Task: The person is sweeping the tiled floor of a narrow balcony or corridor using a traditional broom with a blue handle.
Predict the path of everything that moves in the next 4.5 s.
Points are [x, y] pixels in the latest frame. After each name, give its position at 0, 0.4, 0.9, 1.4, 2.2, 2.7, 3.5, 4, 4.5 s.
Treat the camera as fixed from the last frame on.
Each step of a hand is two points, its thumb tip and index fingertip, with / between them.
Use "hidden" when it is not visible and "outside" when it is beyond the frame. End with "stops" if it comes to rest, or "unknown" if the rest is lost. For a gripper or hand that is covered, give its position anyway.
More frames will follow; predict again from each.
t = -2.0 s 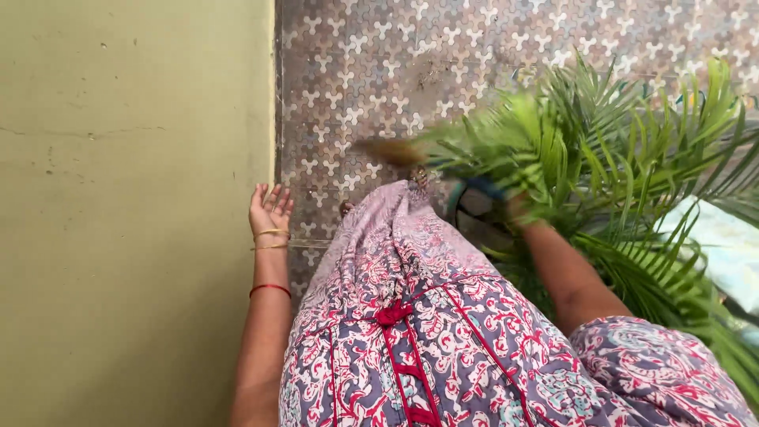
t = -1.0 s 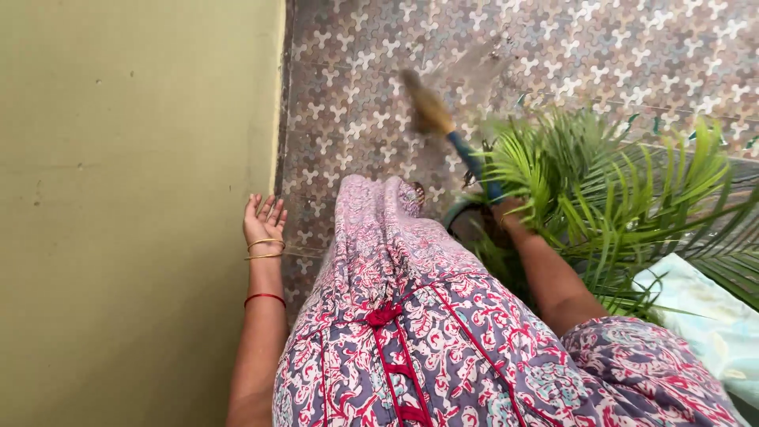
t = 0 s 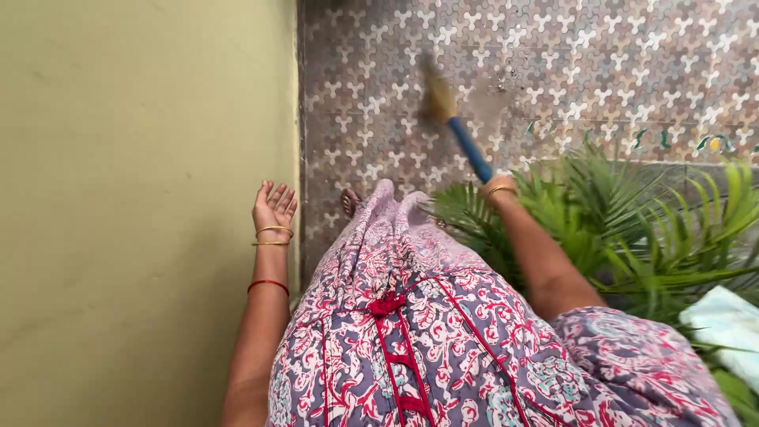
grass broom with blue handle: [455, 126] [383, 126] [425, 40] outside outside outside outside outside outside
left hand: [263, 183]/[272, 182] [233, 121]/[246, 126] [228, 22]/[239, 38] outside outside outside outside outside outside
right hand: [479, 183]/[491, 186] [438, 199]/[455, 201] [459, 106]/[473, 108] [427, 36]/[426, 35] outside outside outside outside outside

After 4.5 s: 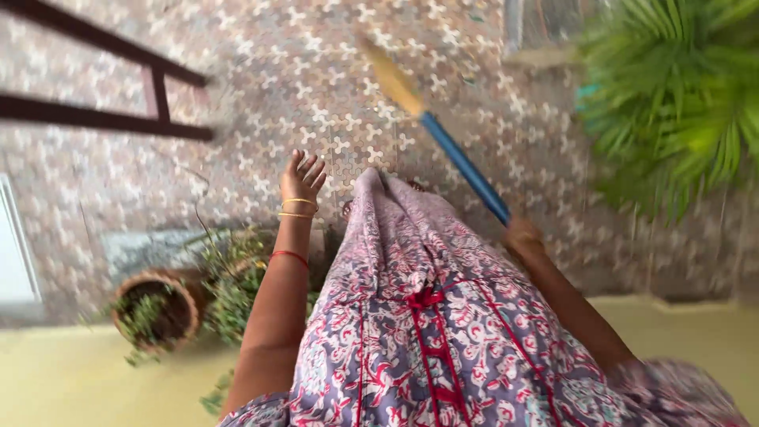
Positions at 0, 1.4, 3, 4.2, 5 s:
grass broom with blue handle: [434, 127] [522, 240] [504, 193] [580, 180] [614, 243]
left hand: [294, 153]/[302, 151] [349, 152]/[354, 153] [363, 146]/[364, 147] [439, 135]/[433, 137] [456, 88]/[451, 92]
right hand: [508, 232]/[510, 224] [491, 327]/[505, 329] [488, 240]/[491, 244] [554, 232]/[552, 231] [595, 265]/[593, 270]

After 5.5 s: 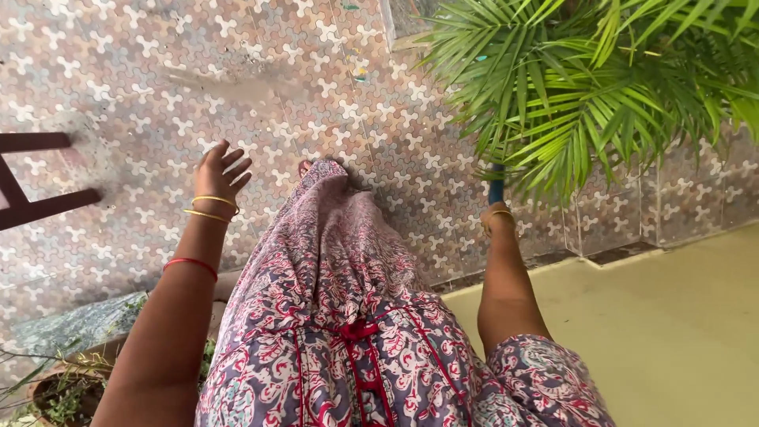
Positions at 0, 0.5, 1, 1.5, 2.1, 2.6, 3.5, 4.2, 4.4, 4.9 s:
grass broom with blue handle: [496, 184] [334, 107] [409, 84] [360, 69] [301, 50] [413, 74] [433, 179] [327, 91] [387, 170] [304, 67]
left hand: [221, 143]/[228, 141] [200, 77]/[212, 83] [167, 59]/[184, 68] [180, 75]/[194, 84] [192, 173]/[203, 170] [305, 293]/[307, 273] [350, 283]/[347, 266] [349, 274]/[347, 260] [349, 273]/[348, 259] [356, 285]/[355, 272]
right hand: [466, 222]/[468, 227] [382, 204]/[394, 195] [398, 113]/[402, 120] [371, 48]/[378, 54] [311, 91]/[314, 93] [441, 112]/[443, 107] [491, 102]/[493, 98] [446, 63]/[437, 69] [458, 77]/[451, 82] [390, 24]/[382, 32]

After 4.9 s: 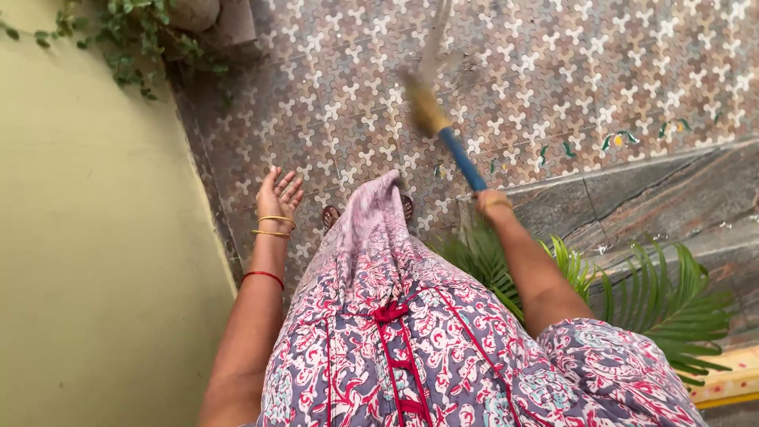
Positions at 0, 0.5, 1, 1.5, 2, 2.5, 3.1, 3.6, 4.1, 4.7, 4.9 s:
grass broom with blue handle: [446, 135] [315, 179] [387, 79] [197, 128] [310, 37] outside outside outside outside outside outside
left hand: [271, 169]/[280, 169] [251, 155]/[262, 154] [160, 126]/[179, 128] [123, 86]/[146, 91] [131, 25]/[152, 38] outside outside outside outside outside outside
right hand: [474, 204]/[469, 198] [389, 218]/[391, 218] [392, 152]/[394, 151] [252, 159]/[260, 162] [340, 116]/[336, 108] [317, 55]/[316, 54] outside outside outside outside [405, 21]/[396, 21]

